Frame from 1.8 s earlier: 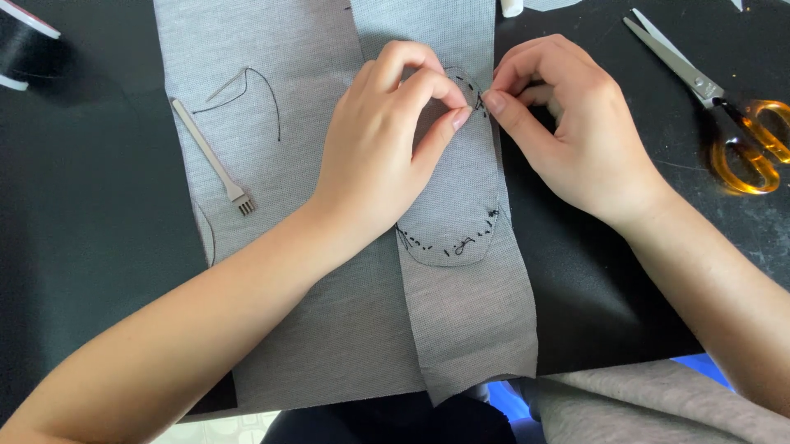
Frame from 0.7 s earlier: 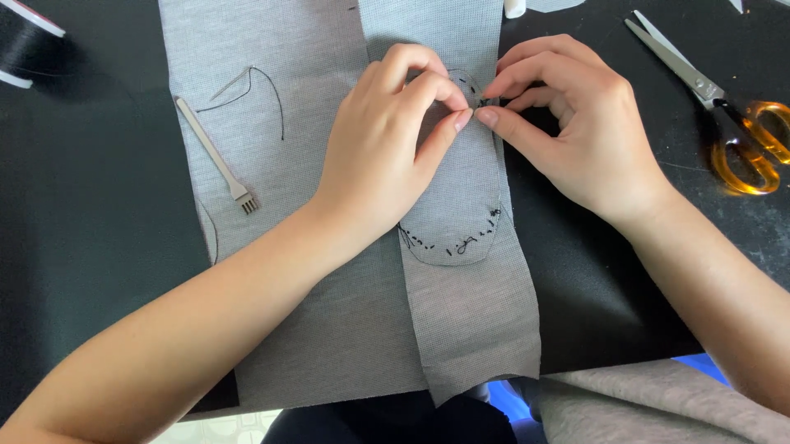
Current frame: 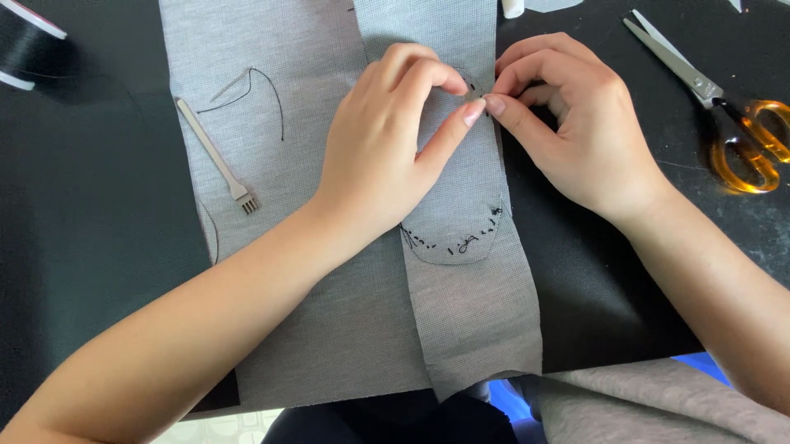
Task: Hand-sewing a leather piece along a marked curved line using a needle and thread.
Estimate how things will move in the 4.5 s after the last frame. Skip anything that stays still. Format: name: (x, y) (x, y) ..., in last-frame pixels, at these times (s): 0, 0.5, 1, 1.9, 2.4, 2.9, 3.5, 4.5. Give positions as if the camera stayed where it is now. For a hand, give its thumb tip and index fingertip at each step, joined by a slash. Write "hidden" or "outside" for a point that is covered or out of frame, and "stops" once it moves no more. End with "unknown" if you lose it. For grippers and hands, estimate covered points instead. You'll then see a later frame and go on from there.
left hand: (476, 107)/(456, 92) (465, 105)/(452, 104) (463, 103)/(452, 104) (460, 102)/(459, 108) (460, 110)/(457, 110) (455, 103)/(453, 106) (464, 112)/(451, 111) (462, 108)/(451, 109)
right hand: (491, 101)/(498, 102) (498, 93)/(503, 95) (501, 93)/(495, 84) (480, 114)/(481, 105) (496, 105)/(488, 91) (491, 117)/(488, 97) (495, 104)/(500, 99) (496, 105)/(493, 97)

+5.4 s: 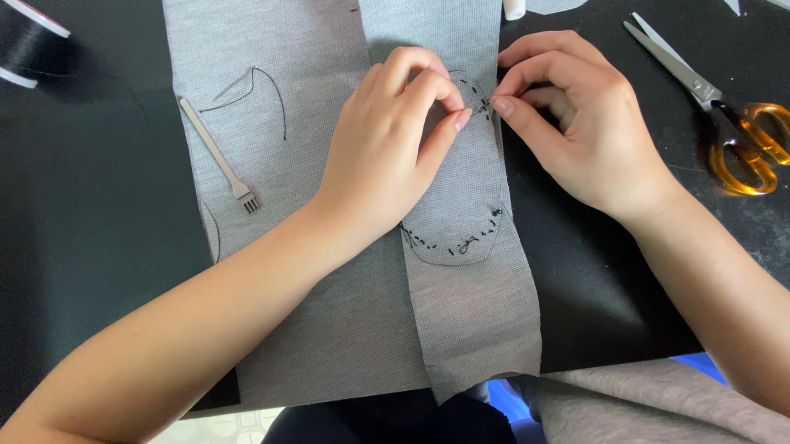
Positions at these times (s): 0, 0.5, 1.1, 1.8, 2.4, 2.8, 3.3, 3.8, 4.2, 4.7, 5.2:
left hand: (462, 111)/(451, 111) (459, 109)/(448, 108) (464, 114)/(452, 115) (467, 123)/(478, 97) (466, 123)/(457, 111) (467, 121)/(460, 112) (465, 123)/(459, 117) (470, 119)/(471, 101) (469, 111)/(459, 113) (465, 107)/(452, 110) (466, 108)/(453, 110)
right hand: (502, 102)/(501, 100) (508, 92)/(502, 86) (493, 115)/(486, 95) (498, 109)/(504, 94) (501, 98)/(498, 94) (502, 93)/(500, 91) (486, 109)/(496, 98) (489, 106)/(496, 102) (489, 107)/(497, 102) (492, 106)/(498, 103) (498, 101)/(505, 101)

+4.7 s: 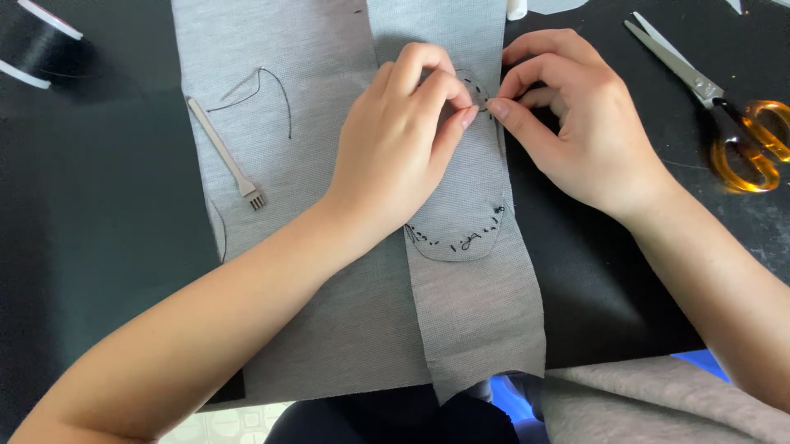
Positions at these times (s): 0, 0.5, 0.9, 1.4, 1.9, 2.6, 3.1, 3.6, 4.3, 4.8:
right hand: (494, 105)/(500, 102) (500, 101)/(507, 100) (503, 109)/(499, 81) (494, 114)/(495, 91) (509, 88)/(510, 86) (497, 120)/(498, 92) (492, 104)/(492, 100) (502, 94)/(503, 96) (508, 87)/(494, 88) (506, 87)/(500, 91)

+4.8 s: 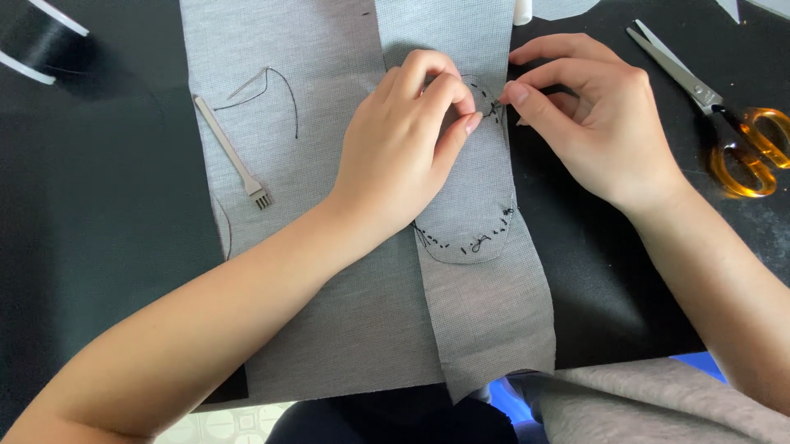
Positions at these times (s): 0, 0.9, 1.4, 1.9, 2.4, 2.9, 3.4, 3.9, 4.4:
right hand: (512, 90)/(506, 93) (509, 102)/(500, 88) (498, 109)/(508, 109) (505, 102)/(513, 108) (516, 102)/(506, 89) (508, 106)/(506, 104) (501, 108)/(504, 108) (500, 110)/(508, 109) (502, 116)/(508, 115)

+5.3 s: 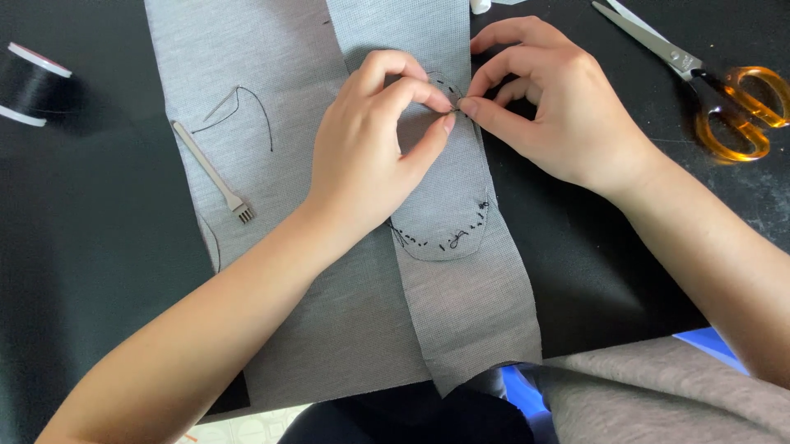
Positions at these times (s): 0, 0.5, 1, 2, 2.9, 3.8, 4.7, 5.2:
black sewing thread: (456, 110) (460, 103) (461, 102) (461, 100) (462, 97) (472, 93) stops
left hand: (448, 115)/(443, 112) (453, 107)/(447, 108) (455, 100)/(449, 101) (454, 84)/(448, 96) (453, 94)/(463, 99) (459, 94)/(466, 94) stops
right hand: (467, 108)/(474, 106) (469, 103)/(475, 104) (469, 108)/(476, 105) (470, 108)/(477, 103) (473, 104)/(474, 103) (492, 70)/(486, 64) (485, 98)/(486, 92) (490, 88)/(488, 83)

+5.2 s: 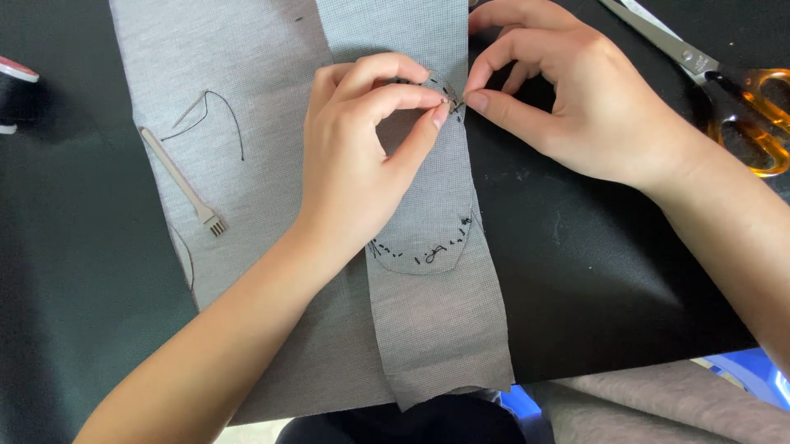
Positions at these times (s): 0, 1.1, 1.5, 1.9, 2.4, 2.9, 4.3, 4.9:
right hand: (475, 97)/(471, 92) (471, 102)/(470, 99) (479, 102)/(468, 99) (470, 115)/(468, 98) (468, 99)/(471, 98) stops

